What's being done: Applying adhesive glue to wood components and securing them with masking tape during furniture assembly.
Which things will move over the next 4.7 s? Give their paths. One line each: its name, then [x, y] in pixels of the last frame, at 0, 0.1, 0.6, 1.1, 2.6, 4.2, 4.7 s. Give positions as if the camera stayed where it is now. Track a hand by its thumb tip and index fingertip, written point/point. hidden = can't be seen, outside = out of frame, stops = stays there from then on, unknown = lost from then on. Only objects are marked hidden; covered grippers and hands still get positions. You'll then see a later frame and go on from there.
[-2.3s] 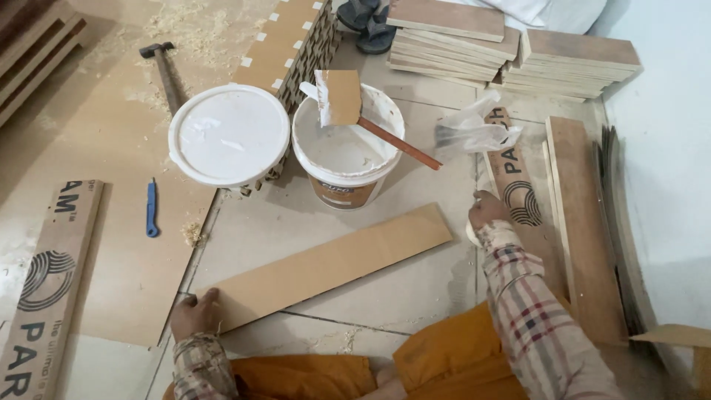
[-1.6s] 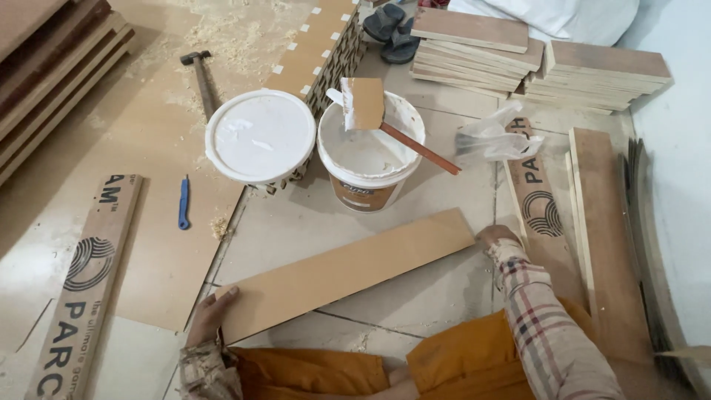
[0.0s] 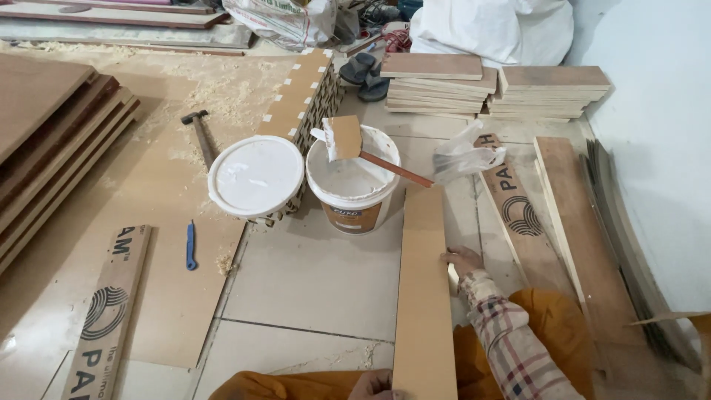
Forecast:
tan laminated plywood strip: [423, 291] [427, 289] [470, 225] [483, 197] [494, 204] [315, 196] [275, 174]
masking tape roll with red core: [453, 276] [456, 274] [515, 256] [522, 277] hidden hidden hidden
round white bucket lid: [256, 176] [256, 176] [256, 176] [256, 176] [256, 176] [146, 222] [142, 255]
left hand: [398, 391]/[403, 389] [405, 381]/[415, 375] [445, 281]/[452, 286] [457, 249]/[449, 239] [480, 270]/[470, 255] [144, 280]/[143, 269] [138, 332]/[136, 314]
right hand: [443, 254]/[444, 248] [448, 256]/[449, 250] [503, 261]/[513, 236] [529, 285]/[537, 260] [504, 270]/[496, 253] [380, 297]/[365, 260] [331, 244]/[323, 220]

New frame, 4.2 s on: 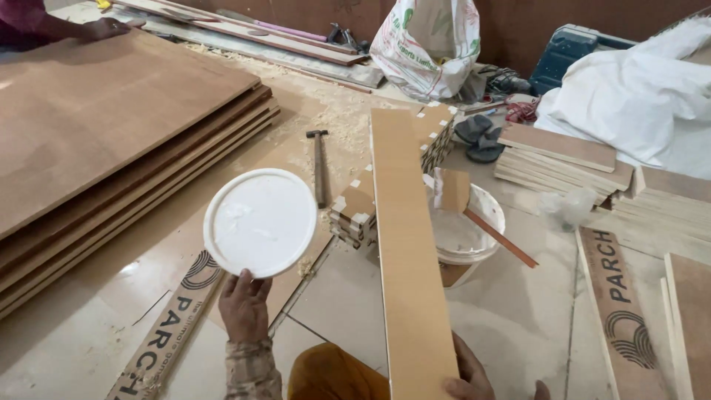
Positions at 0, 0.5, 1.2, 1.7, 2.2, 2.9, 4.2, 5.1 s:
tan laminated plywood strip: [408, 250] [376, 216] [393, 220] stops
masking tape roll with red core: hidden hidden outside outside [430, 370] [382, 348] [404, 342] [413, 350]
round white bucket lid: [260, 222] [252, 249] [560, 350] [532, 336] stops
left hand: [246, 271]/[247, 261] [230, 314]/[232, 297] [503, 358]/[506, 362] [481, 353]/[469, 340] [423, 355]/[419, 348] [390, 307]/[388, 300] [411, 302]/[383, 273] [417, 315]/[407, 287]
right hand: [440, 370]/[433, 324] [404, 296]/[401, 270] outside outside/[576, 377] [431, 389]/[425, 347] [387, 333]/[378, 322] [411, 320]/[402, 325] [412, 324]/[402, 329]

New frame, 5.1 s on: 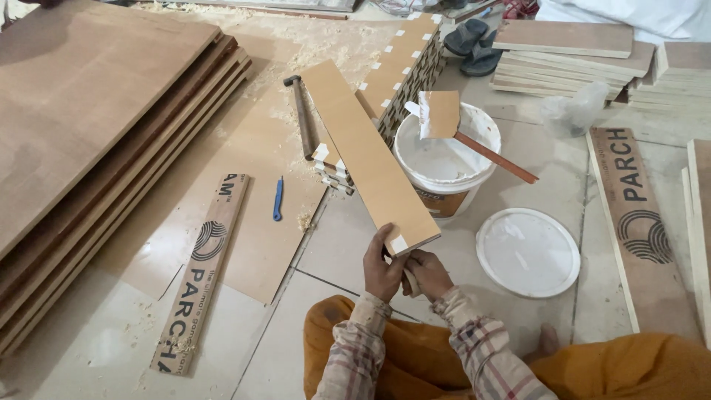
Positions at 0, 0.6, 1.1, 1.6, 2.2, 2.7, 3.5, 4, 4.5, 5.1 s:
tan laminated plywood strip: [368, 156] [365, 156] [369, 151] [371, 148] [373, 147] [376, 147] [371, 148] [375, 152] [311, 142] [175, 321]
masking tape roll with red core: [410, 281] [437, 285] [427, 283] [432, 270] [426, 262] [426, 266] [427, 268] [431, 275] [430, 268] [372, 281]
left hand: [406, 249]/[393, 223] [386, 247]/[390, 228] [426, 282]/[415, 265] [431, 232]/[426, 225] [413, 245]/[418, 215] [428, 254]/[428, 222] [423, 242]/[421, 227] [427, 242]/[422, 236] [288, 142]/[285, 127] [227, 112]/[174, 8]
right hand: [406, 257]/[397, 263] [439, 271]/[432, 261] [429, 299]/[423, 254] [430, 249]/[422, 255] [427, 246]/[416, 250] [423, 244]/[410, 243] [422, 243]/[413, 251] [438, 260]/[426, 254] [435, 260]/[428, 251] [369, 339]/[356, 286]

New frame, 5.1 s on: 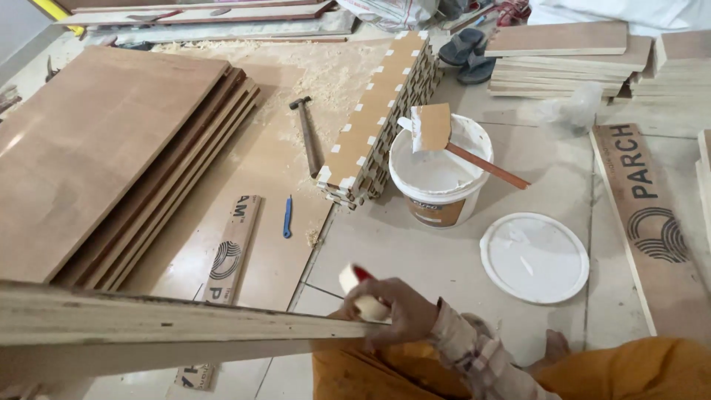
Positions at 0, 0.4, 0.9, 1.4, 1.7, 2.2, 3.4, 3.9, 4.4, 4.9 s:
tan laminated plywood strip: [167, 331] [279, 267] [354, 206] [360, 185] [360, 182] [362, 185] [351, 170] [344, 161] stops
masking tape roll with red core: [363, 291] [380, 326] [393, 243] [413, 246] [412, 241] [414, 241] [417, 238] [400, 286] [380, 304] [374, 288]
left hand: [196, 149]/[144, 70] [247, 156]/[211, 89] [351, 275]/[342, 257] [354, 237]/[350, 223] [364, 255]/[357, 241] [364, 253]/[361, 237] [360, 256]/[356, 243] [381, 293]/[366, 266] [364, 267]/[357, 264] [360, 236]/[345, 213]
right hand: [361, 347]/[349, 296] [374, 355]/[362, 327] [377, 237]/[375, 230] [393, 247]/[404, 229] [392, 247]/[401, 235] [394, 244]/[400, 230] [399, 251]/[407, 218] [402, 304]/[399, 254] [375, 290]/[367, 272] [371, 268]/[367, 269]

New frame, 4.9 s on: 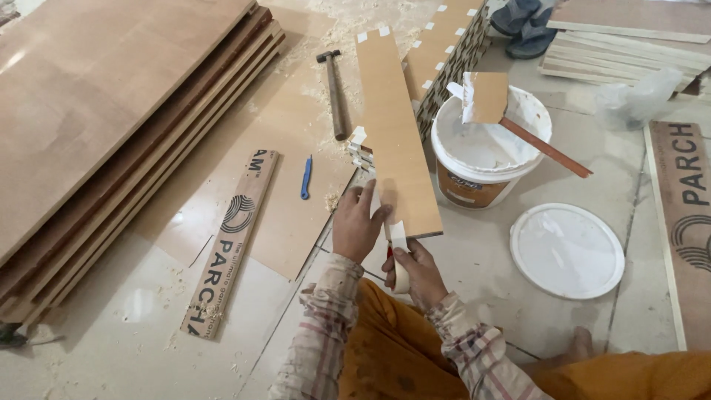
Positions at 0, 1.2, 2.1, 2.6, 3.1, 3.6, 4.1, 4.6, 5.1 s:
masking tape roll with red core: [398, 270] [405, 267] [410, 267] [445, 282] [447, 274] [432, 270] [431, 259] stops
left hand: [393, 215]/[380, 189] [414, 233]/[391, 199] [413, 239]/[407, 214] [392, 232]/[399, 212] [403, 256]/[397, 228] [438, 233]/[433, 230] [421, 209]/[416, 189] [424, 240]/[434, 208] [423, 236]/[432, 208]
right hand: [397, 249]/[391, 250] [406, 240]/[398, 251] [409, 256]/[403, 255] [448, 269]/[440, 258] [440, 280]/[442, 250] [431, 243]/[421, 247] [434, 237]/[421, 242] [435, 238]/[425, 240] [434, 232]/[425, 243]

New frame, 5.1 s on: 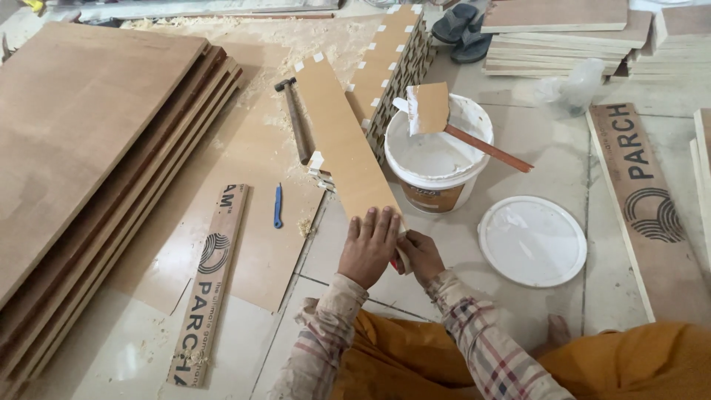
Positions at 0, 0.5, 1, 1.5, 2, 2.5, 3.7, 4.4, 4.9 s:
tan laminated plywood strip: [344, 150] [343, 142] [346, 143] [316, 141] [318, 228] [321, 323] [346, 289] [346, 287] [348, 283]
masking tape roll with red core: [401, 259] [404, 259] [406, 276] [418, 267] [429, 228] [477, 224] [458, 239] [452, 269] [453, 269]
left hand: [389, 241]/[393, 213] [400, 236]/[401, 212] [399, 234]/[395, 221] [304, 193]/[300, 184] unknown
right hand: [401, 236]/[395, 247] [402, 239]/[391, 240] [412, 257]/[402, 251] [423, 253]/[414, 245] [422, 229]/[421, 207] [474, 209]/[479, 195] [444, 244]/[451, 224] [451, 268]/[446, 241] [446, 241]/[443, 247]

